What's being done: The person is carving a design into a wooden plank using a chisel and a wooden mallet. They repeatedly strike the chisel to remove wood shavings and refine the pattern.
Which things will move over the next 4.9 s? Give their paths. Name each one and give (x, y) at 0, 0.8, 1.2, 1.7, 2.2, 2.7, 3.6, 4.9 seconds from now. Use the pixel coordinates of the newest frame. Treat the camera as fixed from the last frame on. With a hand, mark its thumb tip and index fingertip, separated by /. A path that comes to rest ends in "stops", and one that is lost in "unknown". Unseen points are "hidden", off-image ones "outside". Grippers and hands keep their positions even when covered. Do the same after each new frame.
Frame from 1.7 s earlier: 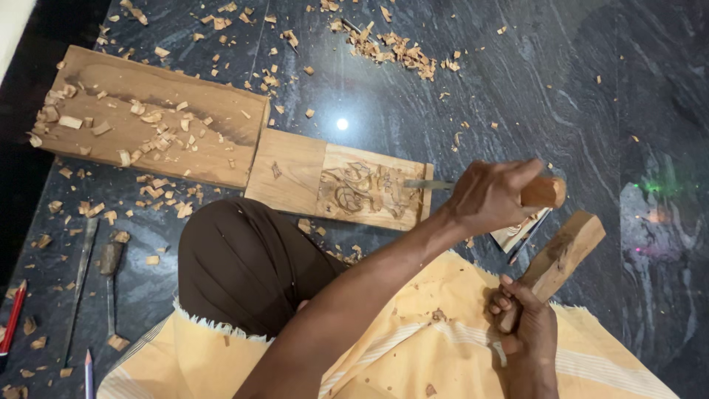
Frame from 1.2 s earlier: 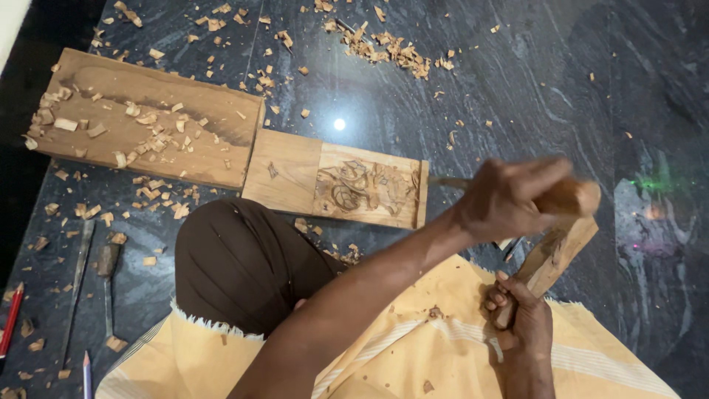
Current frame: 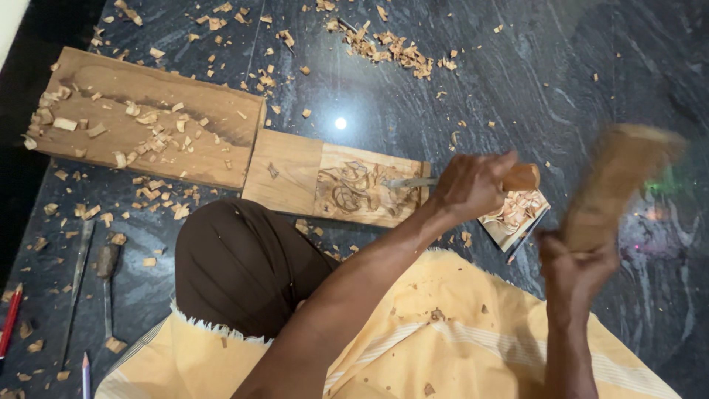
chisel with orange wooden handle: (468, 180) (461, 180) (460, 181) (458, 174) (448, 160) (487, 178) (470, 169) (465, 167)
wooden block mallet: (609, 197) (618, 205) (556, 194) (644, 167) (636, 166) (540, 244) (543, 251) (624, 171)
left hand: (496, 180)/(511, 162) (491, 181)/(499, 170) (486, 176)/(495, 162) (488, 173)/(496, 154) (479, 156)/(487, 131) (528, 179)/(533, 170) (524, 171)/(509, 154) (501, 164)/(500, 152)
right hand: (543, 232)/(558, 228) (541, 229)/(544, 236) (531, 229)/(555, 209) (576, 205)/(579, 215) (560, 194)/(570, 202) (497, 263)/(504, 269) (503, 264)/(513, 276) (561, 209)/(588, 196)

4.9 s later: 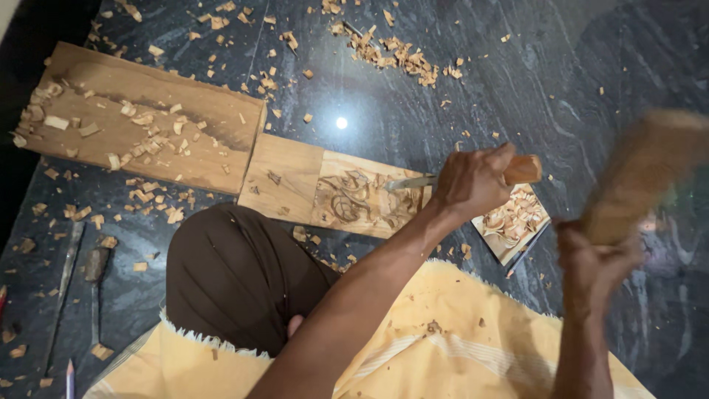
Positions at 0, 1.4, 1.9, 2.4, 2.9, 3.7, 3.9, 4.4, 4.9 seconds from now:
chisel with orange wooden handle: (468, 176) (457, 168) (476, 189) (471, 189) (464, 187) (463, 181) (460, 175) (458, 167) (472, 184)
wooden block mallet: (631, 188) (629, 178) (639, 230) (638, 237) (592, 210) (616, 185) (639, 184) (641, 138) (642, 213)
left hand: (504, 175)/(504, 163) (488, 164)/(495, 140) (527, 187)/(524, 178) (505, 188)/(513, 180) (500, 187)/(506, 177) (496, 177)/(499, 165) (503, 176)/(501, 159) (503, 167)/(501, 142) (514, 190)/(521, 169)
right hand: (564, 224)/(593, 212) (551, 204)/(566, 206) (560, 251)/(587, 250) (554, 251)/(581, 255) (523, 241)/(542, 237) (545, 221)/(567, 214) (573, 202)/(587, 196) (587, 186)/(613, 169) (561, 244)/(596, 233)

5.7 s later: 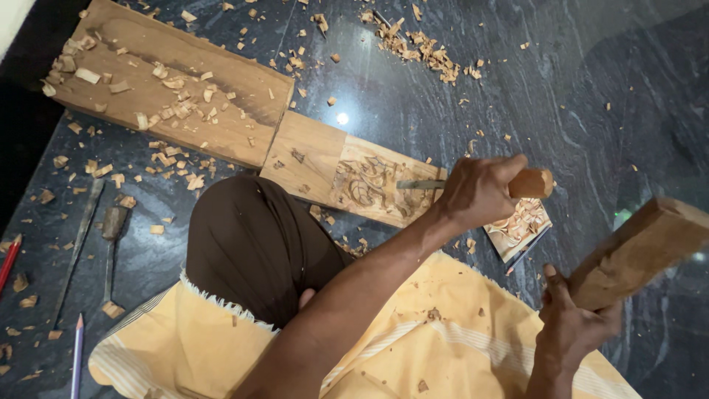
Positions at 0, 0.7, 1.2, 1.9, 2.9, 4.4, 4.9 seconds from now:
chisel with orange wooden handle: (479, 184) (476, 176) (474, 167) (485, 193) (479, 178) (480, 197) (476, 191)
wooden block mallet: (625, 257) (644, 211) (651, 170) (606, 259) (585, 197) (621, 278) (602, 271)
left hand: (510, 184)/(513, 174) (508, 177)/(511, 166) (509, 166)/(513, 147) (526, 200)/(527, 188) (509, 177)/(519, 155) (527, 208)/(521, 190) (521, 195)/(514, 178)
right hand: (551, 267)/(582, 272) (564, 221)/(597, 210) (573, 214)/(594, 204) (535, 275)/(555, 276) (554, 235)/(584, 215) (541, 289)/(564, 297) (527, 288)/(546, 295)

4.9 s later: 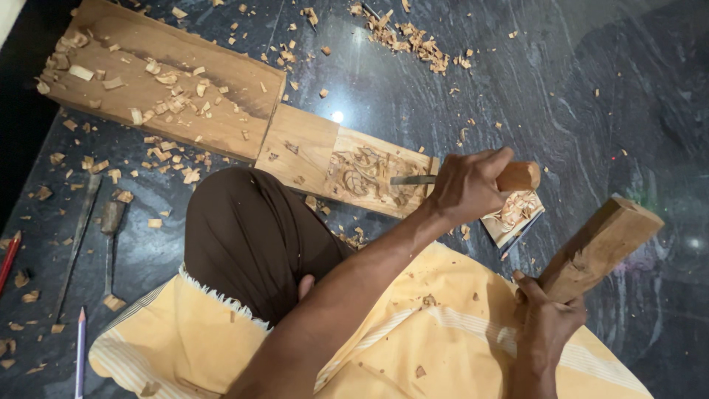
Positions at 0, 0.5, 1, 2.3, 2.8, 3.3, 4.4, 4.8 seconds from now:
chisel with orange wooden handle: (468, 178) (470, 177) (467, 176) (473, 184) (474, 185) (471, 183) (469, 175) (452, 166)
wooden block mallet: (593, 255) (583, 193) (575, 194) (597, 225) (566, 208) (587, 206) (571, 182) (548, 176)
left hand: (511, 181)/(504, 165) (500, 176)/(513, 153) (503, 178)/(506, 163) (503, 187)/(508, 177) (502, 189)/(514, 174) (501, 182)/(509, 169) (501, 170)/(509, 158) (489, 166)/(489, 149)
right hand: (520, 273)/(538, 280) (543, 229)/(569, 217) (548, 228)/(575, 215) (526, 246)/(551, 245) (521, 240)/(538, 238) (524, 234)/(546, 226) (550, 220)/(581, 203) (532, 217)/(559, 204)

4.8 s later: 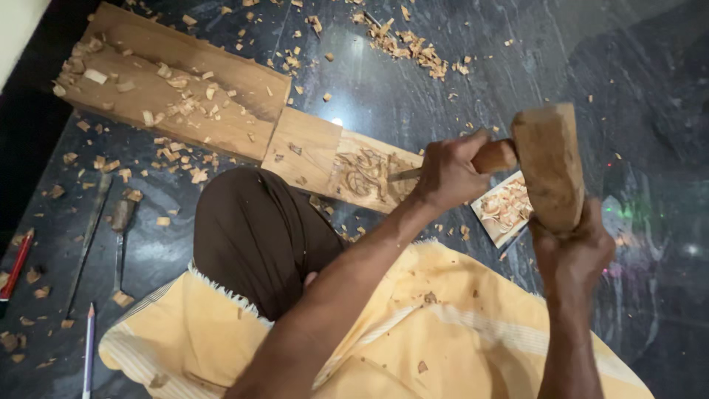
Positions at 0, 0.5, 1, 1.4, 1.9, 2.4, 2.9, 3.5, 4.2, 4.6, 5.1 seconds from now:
chisel with orange wooden handle: (454, 166) (478, 197) (475, 191) (478, 197) (479, 192) (478, 190) (473, 190) (467, 177) (478, 205) stops
wooden block mallet: (551, 175) (601, 250) (605, 251) (621, 247) (610, 230) (574, 216) (579, 207) (619, 189) (625, 255) (621, 253) (601, 256)
left hand: (492, 166)/(491, 149) (527, 208)/(522, 190) (517, 198)/(514, 184) (514, 206)/(514, 197) (510, 197)/(516, 184) (510, 199)/(515, 182) (505, 197)/(511, 175) (505, 176)/(503, 160) (514, 216)/(516, 201) (507, 213)/(513, 201) (501, 214)/(509, 201)
right hand: (535, 216)/(562, 203) (528, 265)/(554, 268) (528, 265)/(554, 268) (538, 254)/(561, 260) (528, 246)/(551, 245) (529, 244)/(547, 240) (538, 237)/(562, 225) (548, 213)/(583, 203) (548, 265)/(573, 268) (538, 261)/(560, 264) (515, 265)/(535, 267)

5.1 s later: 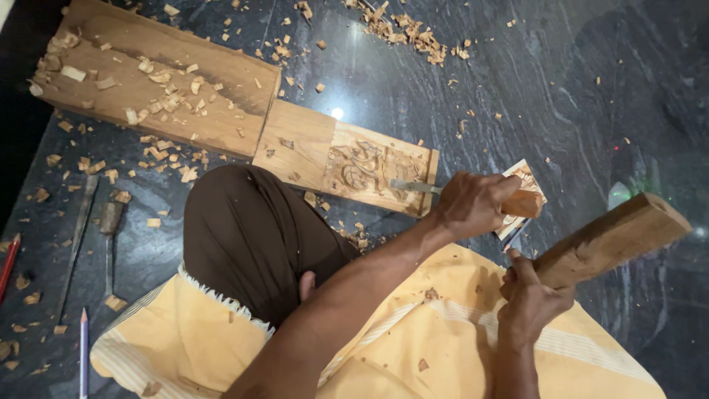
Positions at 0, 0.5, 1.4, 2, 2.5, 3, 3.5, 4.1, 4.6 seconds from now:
chisel with orange wooden handle: (470, 194) (465, 192) (468, 205) (470, 209) stops
wooden block mallet: (600, 246) (578, 229) (627, 267) (624, 277) (555, 266) (561, 262) (617, 294) (596, 286) (604, 290)
left hand: (498, 204)/(506, 192) (495, 201)/(504, 187) (517, 221)/(509, 204) (507, 230)/(509, 215) (500, 227)/(506, 213) (494, 225)/(507, 212) (501, 230)/(507, 221) (502, 225)/(507, 217) (501, 226)/(504, 215)
right hand: (513, 256)/(533, 258) (518, 252)/(547, 247) (538, 271)/(567, 278) (537, 277)/(561, 288) (511, 285)/(545, 280) (507, 276)/(533, 281) (529, 284)/(557, 297) (513, 283)/(544, 293) (515, 287)/(548, 293)

